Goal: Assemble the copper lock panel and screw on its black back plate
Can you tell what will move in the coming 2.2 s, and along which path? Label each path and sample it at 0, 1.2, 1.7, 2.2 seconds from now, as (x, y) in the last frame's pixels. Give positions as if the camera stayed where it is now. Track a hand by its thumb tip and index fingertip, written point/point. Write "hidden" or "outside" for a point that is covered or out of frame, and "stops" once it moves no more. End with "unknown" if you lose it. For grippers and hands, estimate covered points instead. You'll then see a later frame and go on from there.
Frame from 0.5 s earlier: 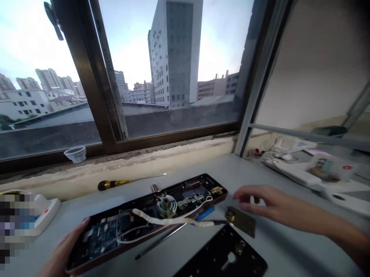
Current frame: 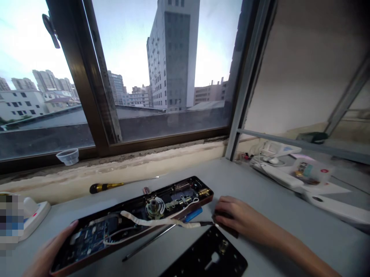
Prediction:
small brass-colored metal cover plate: (227, 226) (156, 213) (157, 212) (160, 206)
right hand: (215, 214)/(219, 220) (152, 211)/(153, 211) (154, 209)/(155, 210) (173, 193)/(167, 192)

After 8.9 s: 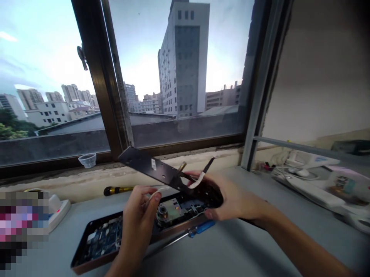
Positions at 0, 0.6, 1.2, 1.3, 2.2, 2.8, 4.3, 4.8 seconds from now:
black back plate: (188, 185) (157, 197) (160, 200) (161, 201) (161, 195) (159, 196) (155, 199) (172, 192)
white wrapped cable: (194, 185) (175, 188) (180, 196) (179, 197) (173, 179) (160, 171) (137, 165) (150, 176)
left hand: (159, 193)/(158, 193) (86, 223)/(87, 218) (126, 214)/(125, 180) (127, 222)/(129, 192) (116, 221)/(117, 195) (117, 223)/(116, 196) (115, 221)/(110, 200) (110, 224)/(109, 204)
right hand: (206, 216)/(184, 174) (177, 219)/(152, 187) (175, 219)/(150, 194) (175, 219)/(148, 196) (157, 182)/(163, 187) (140, 177)/(139, 174) (114, 199)/(127, 199) (129, 191)/(147, 200)

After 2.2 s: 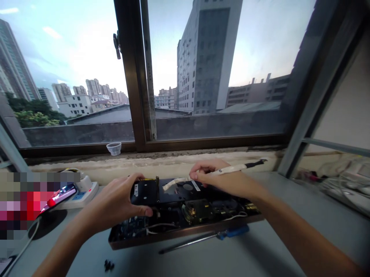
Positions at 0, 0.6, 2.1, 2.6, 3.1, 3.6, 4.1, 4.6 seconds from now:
black back plate: (191, 189) (189, 190) (177, 191) (197, 187) (198, 190) (175, 190) (167, 182) (151, 178)
white wrapped cable: (208, 174) (196, 164) (169, 156) (180, 168) (181, 164) (194, 153) (190, 166) (170, 170)
left hand: (147, 208)/(145, 183) (149, 209)/(145, 183) (148, 207)/(139, 186) (142, 209)/(138, 190) (145, 211)/(139, 188) (144, 208)/(138, 187) (145, 200)/(137, 182) (143, 196)/(134, 180)
right hand: (190, 175)/(193, 181) (174, 168)/(171, 165) (147, 186)/(157, 188) (158, 181)/(176, 192) (159, 181)/(165, 191) (170, 163)/(178, 176) (168, 197)/(181, 192) (152, 199)/(154, 199)

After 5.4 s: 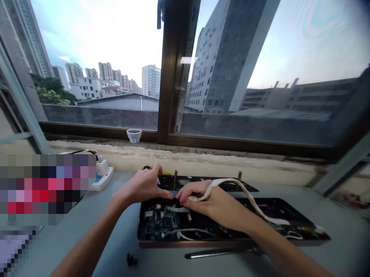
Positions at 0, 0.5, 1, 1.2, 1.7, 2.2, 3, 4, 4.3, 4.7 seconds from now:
black back plate: (197, 180) (203, 181) (169, 190) (169, 189) (171, 189) (179, 186) (179, 186) (179, 186) (179, 186) (196, 183)
white wrapped cable: (228, 180) (229, 181) (218, 173) (219, 174) (221, 178) (225, 181) (226, 181) (214, 189) (212, 198) (212, 198)
left hand: (174, 198)/(162, 178) (167, 195)/(158, 178) (162, 199)/(157, 187) (162, 200)/(159, 190) (158, 206)/(163, 192) (167, 211)/(176, 207) (171, 210)/(178, 208) (176, 205)/(175, 207) (161, 181)/(163, 182) (169, 187)/(167, 187)
right hand: (185, 202)/(181, 206) (179, 198)/(175, 192) (184, 204)/(178, 198) (183, 203)/(178, 198) (182, 204)/(179, 206) (183, 204)/(176, 206) (178, 202)/(173, 207) (234, 180)/(218, 187) (263, 186)/(263, 199) (219, 173)/(216, 169)

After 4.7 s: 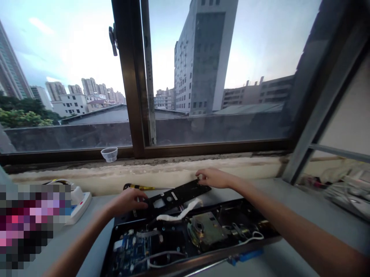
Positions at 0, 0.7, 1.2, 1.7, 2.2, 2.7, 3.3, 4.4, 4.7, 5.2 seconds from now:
black back plate: (170, 199) (179, 172) (239, 179) (281, 187) (271, 164) (215, 190) (196, 205) (192, 228) (200, 251) (201, 240)
white wrapped cable: (182, 215) (182, 215) (182, 215) (208, 197) (198, 175) (199, 175) (196, 186) (193, 220) stops
left hand: (148, 207)/(148, 206) (154, 172)/(150, 177) (193, 166)/(181, 178) (194, 186)/(192, 193) (173, 175)/(172, 184) (165, 182)/(168, 183) (160, 208)/(159, 224) (124, 261)/(131, 259) (105, 210)/(105, 204) (125, 221)/(130, 223)
right hand: (197, 182)/(195, 177) (209, 165)/(201, 162) (228, 182)/(206, 163) (265, 190)/(229, 164) (246, 177)/(223, 154) (210, 194)/(188, 178) (208, 206)/(187, 195) (190, 230)/(171, 201) (189, 258)/(172, 211) (194, 268)/(172, 214)

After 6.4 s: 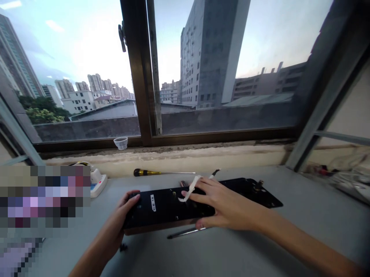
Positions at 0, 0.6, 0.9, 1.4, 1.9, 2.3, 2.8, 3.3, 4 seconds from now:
right hand: (196, 231)/(180, 195) (199, 226)/(185, 190) (200, 225)/(188, 190) (193, 228)/(185, 193) (191, 226)/(184, 191) (214, 220)/(197, 184) (217, 215)/(201, 183) (218, 220)/(201, 187) (218, 218)/(202, 191)

